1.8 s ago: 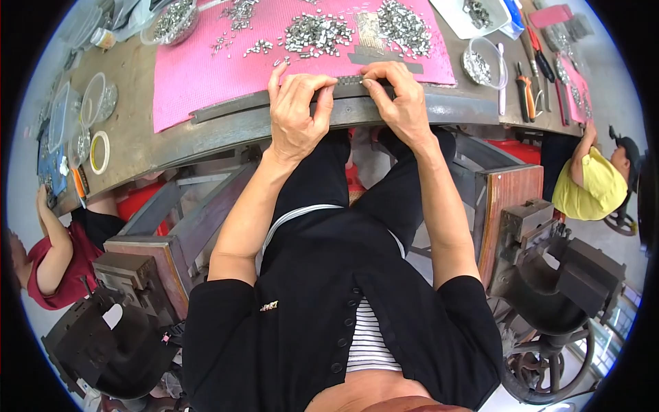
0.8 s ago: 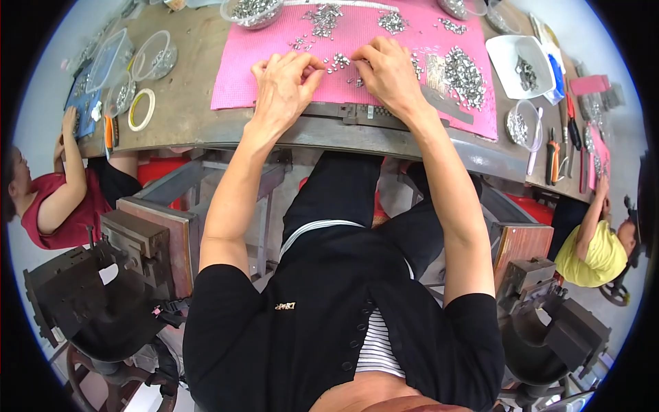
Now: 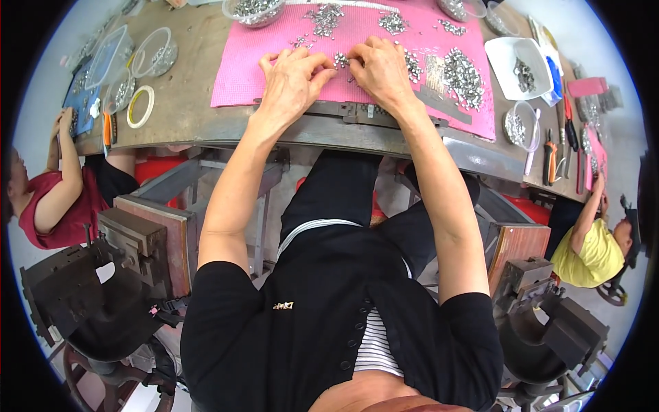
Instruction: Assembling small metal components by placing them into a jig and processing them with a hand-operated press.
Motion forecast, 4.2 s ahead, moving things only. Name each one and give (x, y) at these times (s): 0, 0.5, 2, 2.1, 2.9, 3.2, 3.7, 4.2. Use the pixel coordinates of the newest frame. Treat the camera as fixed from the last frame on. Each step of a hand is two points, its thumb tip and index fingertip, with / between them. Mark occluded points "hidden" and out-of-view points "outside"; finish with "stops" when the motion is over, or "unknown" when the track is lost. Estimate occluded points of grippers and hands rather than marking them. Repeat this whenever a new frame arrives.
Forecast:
left hand: (332, 73)/(326, 68) (330, 71)/(327, 66) (329, 69)/(323, 65) (327, 69)/(322, 66) (384, 114)/(384, 106) (347, 79)/(345, 74) (321, 62)/(313, 58) (324, 71)/(317, 67)
right hand: (353, 59)/(353, 55) (355, 61)/(357, 58) (347, 62)/(352, 58) (351, 63)/(357, 59) (396, 103)/(399, 98) (357, 60)/(358, 56) (358, 61)/(363, 58) (400, 118)/(401, 113)

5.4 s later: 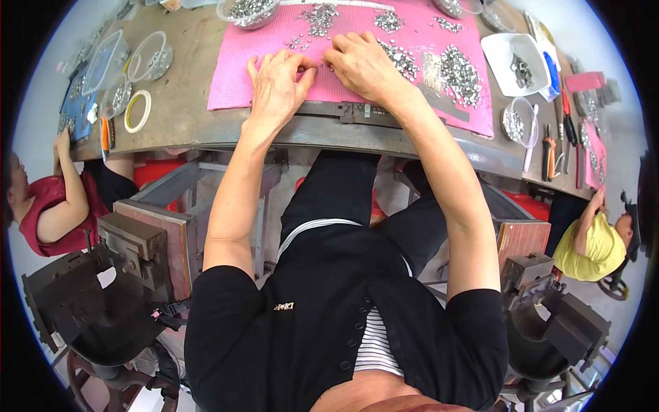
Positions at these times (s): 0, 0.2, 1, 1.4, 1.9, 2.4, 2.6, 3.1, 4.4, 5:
left hand: (312, 71)/(310, 67) (313, 70)/(309, 65) (388, 108)/(392, 102) (389, 91)/(391, 65) (362, 92)/(366, 81) (370, 86)/(368, 78) (369, 86)/(367, 80) (365, 90)/(362, 84) (377, 108)/(372, 98) (351, 74)/(352, 69)
right hand: (334, 62)/(331, 60) (339, 61)/(340, 57) (416, 111)/(413, 103) (402, 79)/(402, 64) (415, 91)/(414, 83) (417, 95)/(416, 90) (411, 92)/(414, 87) (405, 91)/(409, 86) (382, 87)/(382, 81) (386, 106)/(387, 102)

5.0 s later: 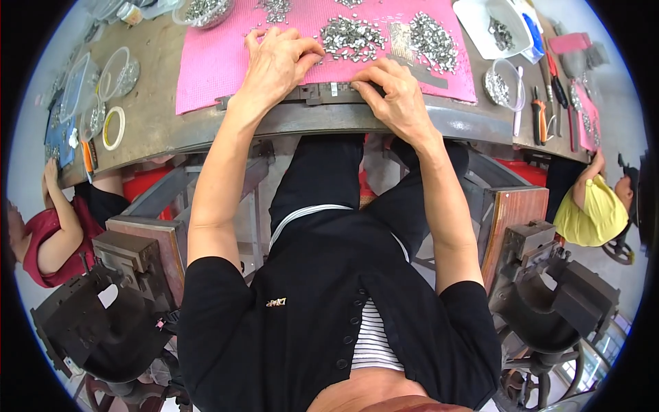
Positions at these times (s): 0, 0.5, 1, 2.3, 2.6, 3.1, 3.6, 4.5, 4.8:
left hand: (316, 56)/(317, 50) (318, 58)/(317, 52) (318, 60)/(315, 55) (326, 62)/(324, 57) (357, 87)/(353, 82) (352, 76)/(354, 51) (342, 75)/(344, 66) (358, 77)/(351, 70) (367, 89)/(363, 80)
right hand: (356, 83)/(357, 79) (359, 58)/(362, 53) (365, 59)/(365, 53) (369, 78)/(371, 74) (370, 62)/(373, 58) (375, 82)/(376, 77) (382, 66)/(381, 61) (378, 81)/(381, 76) (381, 86)/(382, 79)

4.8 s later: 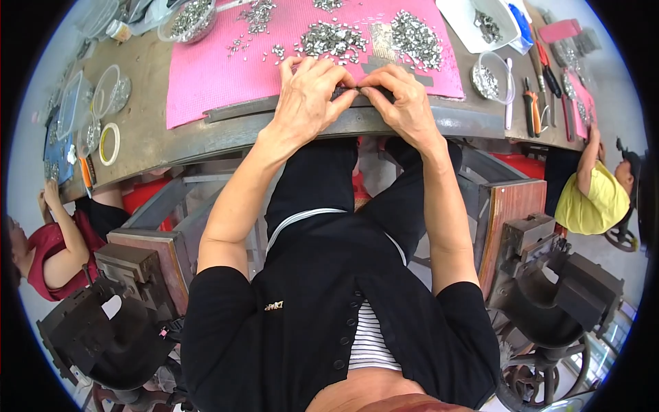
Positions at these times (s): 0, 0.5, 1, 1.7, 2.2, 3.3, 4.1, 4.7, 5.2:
long flat metal slide bar: (251, 106) (251, 106) (251, 106) (251, 106) (257, 109) (364, 103) (331, 100) stops
left hand: (351, 93)/(346, 84) (341, 72)/(333, 64) (338, 74)/(334, 69) (263, 100)/(256, 91) (232, 122)/(220, 101) (355, 111)/(355, 96) (303, 14)/(304, 9) (311, 17)/(312, 14) outside
right hand: (365, 89)/(366, 82) (359, 64)/(364, 61) (366, 78)/(366, 74) (378, 81)/(378, 80) (380, 83)/(375, 79) (384, 29)/(384, 27) outside outside (375, 14)/(378, 12)

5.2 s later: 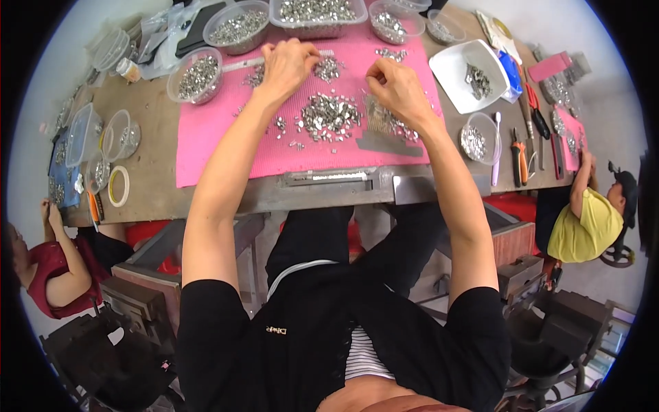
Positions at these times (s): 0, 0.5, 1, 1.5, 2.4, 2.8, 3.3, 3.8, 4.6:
left hand: (317, 58)/(315, 54) (314, 74)/(314, 71) (319, 140)/(323, 136) (324, 145)/(323, 138) (354, 182)/(357, 168) (328, 178)/(334, 167) (319, 88)/(322, 83) (330, 72)/(329, 67) (331, 74)/(326, 69)
right hand: (371, 80)/(374, 77) (387, 143)/(385, 138) (377, 161)/(379, 157) (369, 168)/(370, 163) (378, 133)/(374, 128) (341, 69)/(341, 65) (340, 67)/(347, 63) (362, 144)/(368, 140) (361, 143)/(365, 136)

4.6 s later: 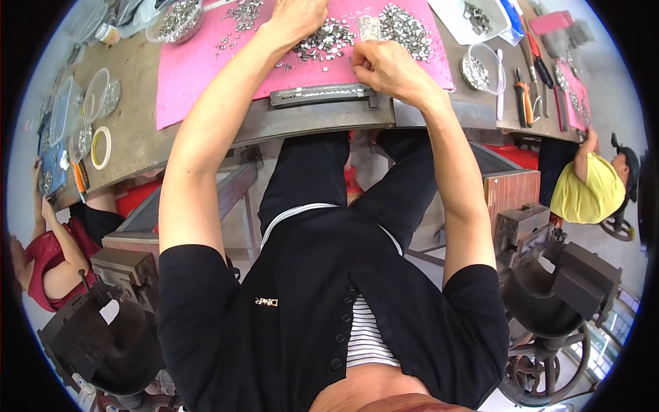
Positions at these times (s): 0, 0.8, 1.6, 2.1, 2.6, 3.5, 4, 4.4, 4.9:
long flat metal slide bar: (319, 94) (319, 94) (319, 94) (319, 94) (319, 94) (335, 91) (337, 91) (321, 93) (321, 93)
left hand: (319, 6)/(314, 2) (329, 4)/(334, 2) (333, 67)/(339, 60) (331, 65)/(331, 59) (335, 85)/(335, 81) (341, 96)/(339, 78) (341, 96)/(340, 78) (393, 147)/(408, 139) (434, 251)/(452, 244)
right hand: (355, 67)/(359, 60) (356, 86)/(361, 84) (353, 94)/(353, 88) (379, 55)/(385, 54) (383, 56)/(387, 52) (359, 86)/(361, 82) (361, 88)/(363, 84) (537, 85)/(533, 74) (372, 88)/(373, 84)

